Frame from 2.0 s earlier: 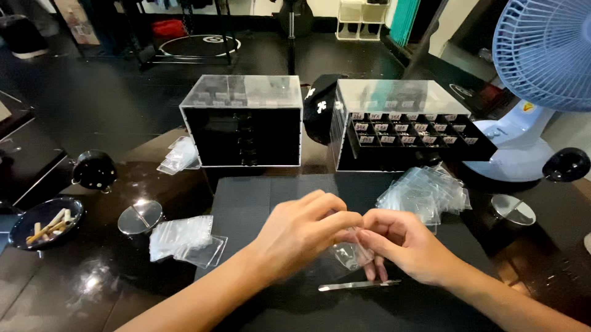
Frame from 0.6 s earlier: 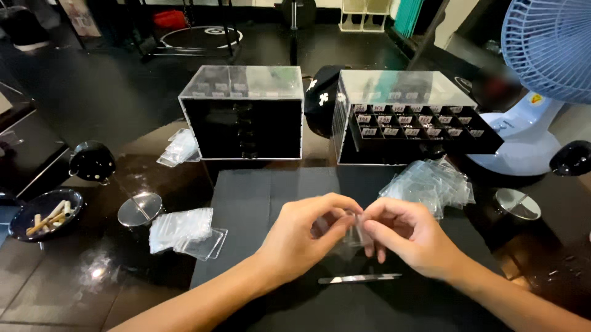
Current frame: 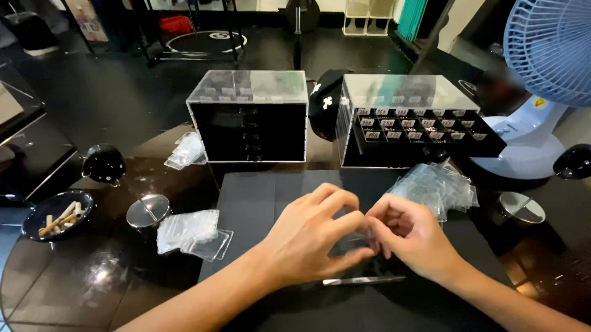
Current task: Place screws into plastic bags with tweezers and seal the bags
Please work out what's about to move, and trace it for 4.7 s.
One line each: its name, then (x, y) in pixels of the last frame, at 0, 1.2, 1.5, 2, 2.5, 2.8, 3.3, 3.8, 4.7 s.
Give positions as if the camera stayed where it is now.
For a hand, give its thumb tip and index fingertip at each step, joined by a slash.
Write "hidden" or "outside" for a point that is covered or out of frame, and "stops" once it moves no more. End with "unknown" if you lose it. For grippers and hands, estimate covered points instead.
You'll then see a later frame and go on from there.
metal tweezers: (363, 280) (482, 140) (487, 123) (480, 126) (483, 125) (484, 123) (389, 193) (378, 219) (361, 261)
small clear zip bag: (355, 242) (328, 212) (328, 214) (329, 217) (330, 218) (329, 217) (339, 222) (322, 219) (349, 233)
tiny screw: hidden hidden hidden hidden hidden (432, 135) (353, 214) hidden hidden
left hand: (372, 250)/(360, 227) (339, 217)/(337, 197) (339, 218)/(338, 199) (340, 222)/(340, 202) (341, 225)/(342, 203) (341, 224)/(340, 202) (356, 231)/(345, 195) (339, 211)/(327, 199) (354, 219)/(354, 221)
right hand: (366, 221)/(368, 229) (465, 150)/(460, 146) (482, 121)/(488, 119) (473, 123)/(480, 125) (478, 122)/(486, 124) (484, 118)/(492, 120) (389, 191)/(391, 191) (358, 271)/(338, 256) (365, 221)/(364, 223)

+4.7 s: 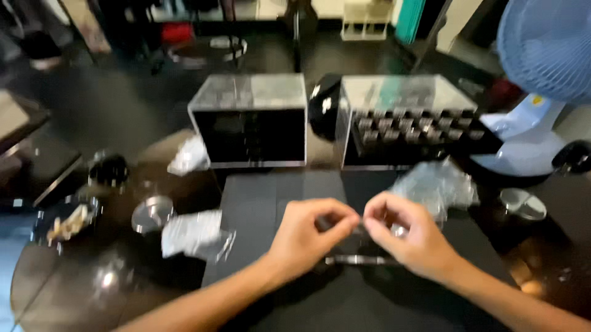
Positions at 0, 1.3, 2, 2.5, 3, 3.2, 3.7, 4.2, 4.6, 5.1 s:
small clear zip bag: (351, 235) (353, 230) (351, 232) (352, 237) (357, 238) (361, 232) (404, 197) hidden hidden hidden
left hand: (356, 221)/(356, 223) (346, 216)/(351, 213) (348, 216)/(351, 216) (353, 219)/(352, 222) (355, 222)/(356, 221) (358, 226)/(361, 224) (248, 205)/(236, 204) (199, 240)/(196, 238) (188, 232)/(192, 239) (198, 219)/(180, 236)
right hand: (366, 223)/(366, 226) (367, 216)/(365, 217) (364, 224)/(366, 223) (364, 225)/(367, 226) (365, 223)/(366, 223) (369, 221)/(366, 224) (410, 197)/(403, 185) (392, 208)/(387, 203) (391, 214)/(385, 212) (388, 217)/(384, 217)

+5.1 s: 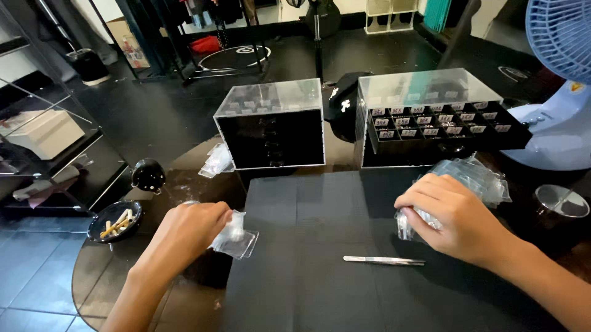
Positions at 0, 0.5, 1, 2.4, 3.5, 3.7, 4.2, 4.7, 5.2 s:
metal tweezers: (384, 261) (384, 261) (384, 261) (384, 261) (384, 261) (384, 261) (384, 261) (382, 261) (508, 123)
small clear zip bag: hidden hidden (233, 223) (379, 232) (397, 229) (399, 232) (379, 228) (352, 202) (353, 206)
left hand: (224, 213)/(209, 229) (232, 228)/(220, 228) (229, 214)/(213, 226) (384, 225)/(386, 217) (381, 223)/(382, 228) (392, 234)/(389, 232) (391, 235)/(386, 208) (363, 205)/(364, 183) (365, 210)/(366, 190)
right hand: (404, 211)/(400, 211) (404, 210)/(398, 211) (402, 212)/(398, 212) (396, 208)/(384, 209) (388, 226)/(383, 201) (385, 232)/(388, 232) (385, 217)/(397, 223) (379, 267)/(384, 261) (491, 137)/(505, 138)

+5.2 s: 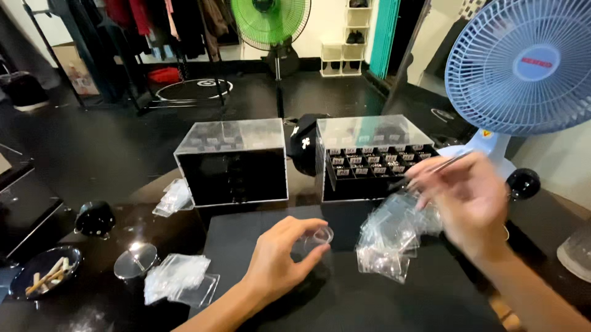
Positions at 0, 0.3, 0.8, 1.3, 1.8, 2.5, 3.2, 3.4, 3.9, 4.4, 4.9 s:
metal tweezers: (434, 170) (432, 150) (433, 154) (432, 157) (433, 157) (361, 215) (353, 294) stops
small clear zip bag: (314, 243) (316, 248) (316, 249) (317, 251) (317, 251) (321, 249) (313, 243) (328, 257) (338, 262) (340, 263) (342, 258)
tiny screw: hidden hidden hidden hidden (395, 171) (331, 241) hidden hidden hidden hidden hidden
left hand: (325, 246)/(326, 226) (328, 252)/(328, 230) (328, 253)/(329, 234) (327, 257)/(330, 237) (328, 257)/(329, 235) (338, 262)/(335, 238) (332, 252)/(312, 245) (344, 266)/(326, 253) (338, 250)/(333, 259) (334, 244)/(333, 253) (334, 251)/(332, 246)
right hand: (424, 179)/(434, 180) (424, 151)/(447, 144) (421, 156)/(437, 155) (419, 158)/(432, 157) (429, 150)/(443, 155) (358, 214)/(370, 212) (342, 257)/(343, 258) (342, 252)/(339, 253) (344, 254)/(346, 257) (346, 245)/(349, 249) (346, 245)/(344, 245)

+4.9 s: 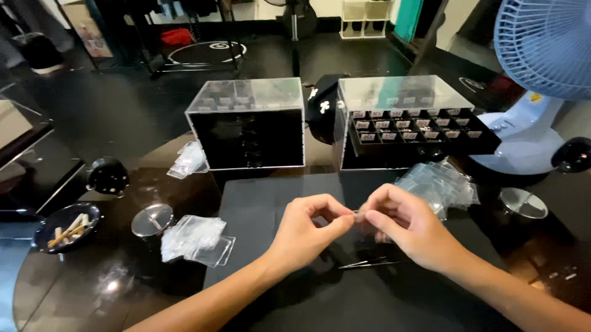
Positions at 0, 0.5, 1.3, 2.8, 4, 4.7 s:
metal tweezers: (372, 264) (372, 264) (372, 264) (372, 264) (378, 259) (474, 120)
small clear zip bag: (362, 229) (409, 187) hidden hidden hidden hidden
small clear zip bag: hidden hidden (198, 227) (366, 244) (332, 215) (334, 225)
left hand: (353, 221)/(352, 216) (216, 187)/(208, 196) (186, 225)/(187, 234) (366, 254)/(371, 232) (352, 225)/(346, 201) (351, 233)/(348, 213)
right hand: (367, 216)/(364, 215) (413, 183)/(405, 167) (383, 212)/(375, 207) (369, 238)/(375, 252) (372, 259)/(379, 259) (457, 124)/(465, 122)

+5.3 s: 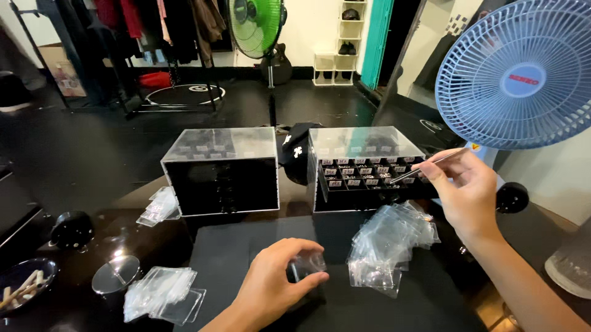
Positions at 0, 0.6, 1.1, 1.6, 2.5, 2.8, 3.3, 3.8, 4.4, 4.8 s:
metal tweezers: (428, 165) (378, 209) (339, 318) (344, 315) stops
small clear zip bag: (307, 267) (313, 265) (303, 261) (331, 274) (333, 289) (332, 278) (337, 270) (376, 231) hidden hidden
small clear zip bag: hidden hidden hidden hidden hidden hidden hidden hidden (170, 280) (166, 255)
left hand: (326, 276)/(321, 253) (338, 288)/(320, 244) (299, 237)/(314, 238) (324, 259)/(330, 260) (333, 272)/(328, 280) (330, 262)/(323, 269) (331, 265)/(326, 279) (248, 253)/(246, 249) (182, 293)/(172, 278) (162, 261)/(152, 272)
right hand: (422, 163)/(430, 166) (377, 220)/(367, 221) (330, 300)/(329, 299) (341, 257)/(343, 264) (339, 268)/(342, 275) (337, 257)/(339, 263) (347, 248)/(349, 258) (376, 233)/(372, 215) (346, 263)/(341, 265) (345, 265)/(341, 265)

